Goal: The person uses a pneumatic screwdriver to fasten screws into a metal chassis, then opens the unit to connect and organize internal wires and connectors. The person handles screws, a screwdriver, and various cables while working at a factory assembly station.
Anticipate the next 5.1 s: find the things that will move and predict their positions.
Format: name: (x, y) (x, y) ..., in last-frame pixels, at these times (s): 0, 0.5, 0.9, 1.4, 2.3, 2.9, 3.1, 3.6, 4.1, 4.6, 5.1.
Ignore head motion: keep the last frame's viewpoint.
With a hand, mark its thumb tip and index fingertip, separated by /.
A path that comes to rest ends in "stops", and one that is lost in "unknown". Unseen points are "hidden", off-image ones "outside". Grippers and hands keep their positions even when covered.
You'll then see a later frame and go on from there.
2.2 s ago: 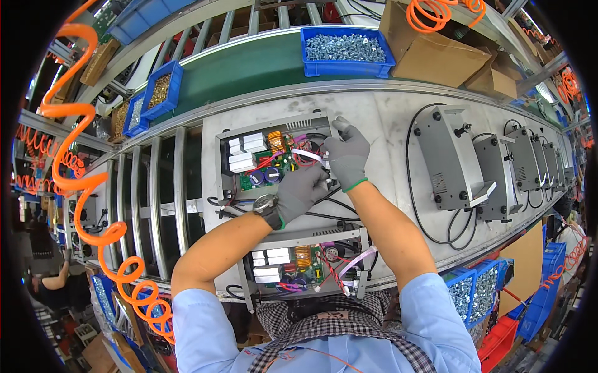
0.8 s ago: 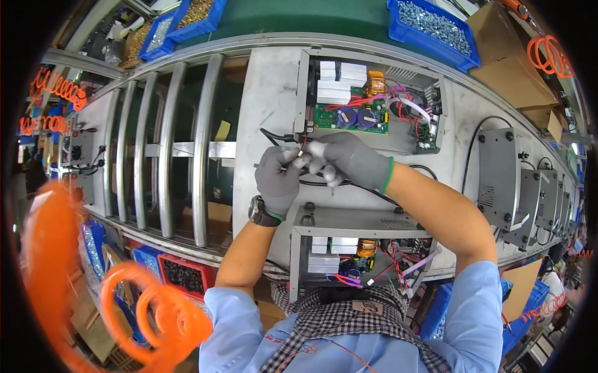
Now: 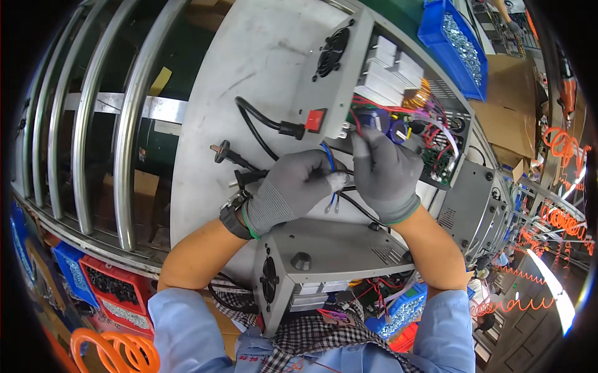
open gray metal chassis: (383, 104) (377, 94) (373, 92) (410, 104) (410, 104) (386, 102) (380, 98) (387, 102) (414, 109) (391, 105) (389, 104)
blue wire with terminal: (331, 163) (338, 163) (337, 164) (337, 160) (341, 178) (344, 190) (344, 190) (344, 190) (339, 140) (354, 137) (359, 156)
brown wire with terminal: hidden hidden hidden (330, 186) (343, 169) (372, 130) (372, 129) (371, 141) stops
left hand: (337, 180)/(333, 173) (339, 193)/(336, 184) (337, 195)/(334, 184) (328, 196)/(318, 201) (290, 173)/(281, 163) (277, 131)/(247, 91) (267, 128)/(254, 86) (275, 137)/(256, 82) (314, 185)/(321, 174) (296, 148)/(272, 122) (278, 138)/(276, 103)
right hand: (356, 140)/(364, 134) (367, 138)/(370, 133) (366, 130)/(374, 126) (339, 163)/(339, 152) (317, 176)/(312, 155) (335, 135)/(341, 127) (336, 136)/(341, 127) (337, 154)/(333, 141) (311, 182)/(307, 168) (342, 146)/(346, 138) (322, 145)/(325, 132)

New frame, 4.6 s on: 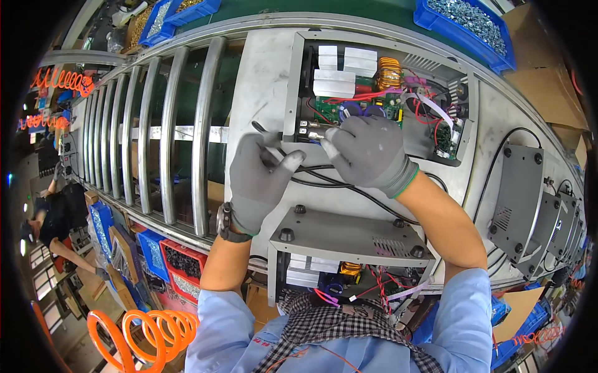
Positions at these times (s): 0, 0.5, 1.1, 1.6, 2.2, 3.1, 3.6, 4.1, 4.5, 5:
open gray metal chassis: (378, 101) (380, 100) (378, 108) (375, 107) (370, 111) (375, 110) (376, 109) (372, 111) stops
blue wire with terminal: (322, 136) (322, 148) (322, 166) stops
red wire with pink terminal: (369, 95) (369, 95) (344, 123) (325, 131) (306, 143) (299, 145) (309, 145) stops
red wire with pink terminal: (374, 97) (374, 97) (374, 97) (374, 97) (374, 97) (374, 97) (338, 114) (333, 140) (316, 151) (312, 152)
left hand: (294, 153)/(277, 138) (286, 148)/(277, 125) (294, 160)/(285, 137) (297, 157)/(288, 134) (295, 159)/(288, 136) (299, 157)/(292, 139) stops
right hand: (333, 146)/(332, 139) (320, 148)/(318, 138) (368, 133)/(375, 132) (346, 154)/(329, 140) (331, 155)/(325, 141) (328, 148)/(328, 134) (348, 123)/(351, 113) (354, 160)/(344, 152) (335, 157)/(336, 148) (340, 161)/(334, 150)

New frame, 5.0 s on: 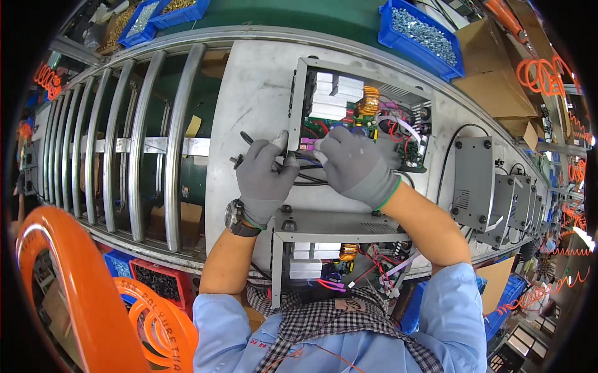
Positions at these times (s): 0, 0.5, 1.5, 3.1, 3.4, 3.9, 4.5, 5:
open gray metal chassis: (341, 256) (341, 256) (341, 264) (332, 242) stops
white ribbon cable: (400, 267) (400, 267) (390, 264) (374, 281) (374, 281) (376, 273) (386, 284) (386, 284)
red and black wires with white connectors: (377, 264) (377, 264) (370, 266) (396, 235) (392, 237) (375, 233) (371, 235) (369, 237)
left hand: (287, 159)/(283, 139) (284, 157)/(277, 146) (372, 242)/(358, 234) (372, 234)/(364, 221) (373, 227)/(371, 219) (348, 257)/(347, 249) (354, 250)/(349, 244) (350, 251)/(347, 249)
right hand: (324, 159)/(320, 149) (335, 149)/(325, 137) (382, 288)/(382, 263) (388, 224)/(390, 213) (391, 222)/(389, 216) (390, 225)/(385, 215) (386, 229)/(391, 209) (383, 231)/(397, 202)

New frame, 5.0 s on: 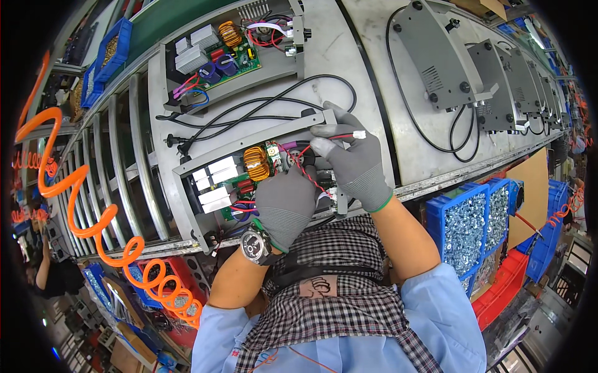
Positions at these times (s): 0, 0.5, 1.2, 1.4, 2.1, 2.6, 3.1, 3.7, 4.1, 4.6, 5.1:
open gray metal chassis: (262, 177) (260, 178) (258, 183) (258, 180) (252, 188) (253, 185) (260, 186) (252, 191) stops
red and black wires with white connectors: (306, 155) (303, 157) (302, 151) (307, 138) (309, 143) (314, 145) (318, 143) (328, 158) (323, 130) (314, 137) (334, 175)
left hand: (308, 183)/(303, 182) (308, 183)/(305, 178) (275, 142)/(277, 133) (283, 142)/(289, 123) (320, 187)/(314, 176) (324, 185)/(318, 172) (327, 180)/(326, 159) (319, 180)/(316, 149) (325, 184)/(318, 161) (327, 186)/(326, 162) (321, 155)/(323, 125)
right hand: (318, 142)/(328, 106) (314, 145)/(318, 121) (343, 169)/(338, 159) (322, 132)/(322, 124) (325, 127)/(322, 119) (325, 130)/(319, 121) (326, 128)/(323, 120) (329, 164)/(330, 152) (321, 97)/(320, 103) (311, 102)/(307, 101) (344, 184)/(348, 140)

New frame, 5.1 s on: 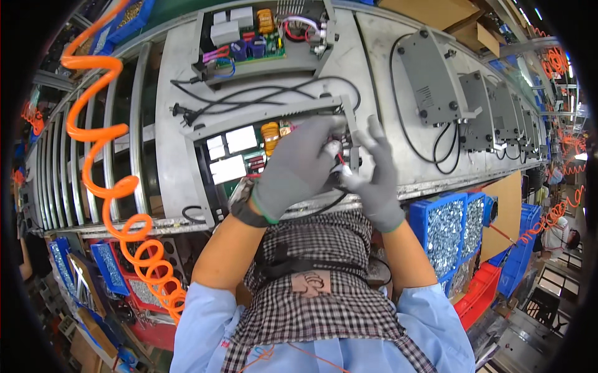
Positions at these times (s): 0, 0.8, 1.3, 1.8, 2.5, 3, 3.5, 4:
white ribbon cable: hidden (390, 137) (334, 134) (333, 129) (360, 129) (348, 131) (315, 92) (262, 62)
red and black wires with white connectors: (340, 159) (336, 148) (306, 149) (306, 149) (309, 149) (309, 149) (309, 149) hidden
left hand: (330, 140)/(335, 115) (333, 153)/(332, 141) (308, 187)/(315, 181) (318, 185)/(322, 179) (232, 222)/(225, 202) (290, 200)/(279, 191) (312, 91)/(316, 79) (300, 56)/(304, 48)
right hand: (343, 173)/(352, 133) (340, 144)/(337, 122) (340, 144)/(320, 142) (337, 145)/(326, 145) (350, 112)/(335, 103) (339, 112)/(326, 112) (338, 152)/(339, 153) (314, 148)/(320, 146)

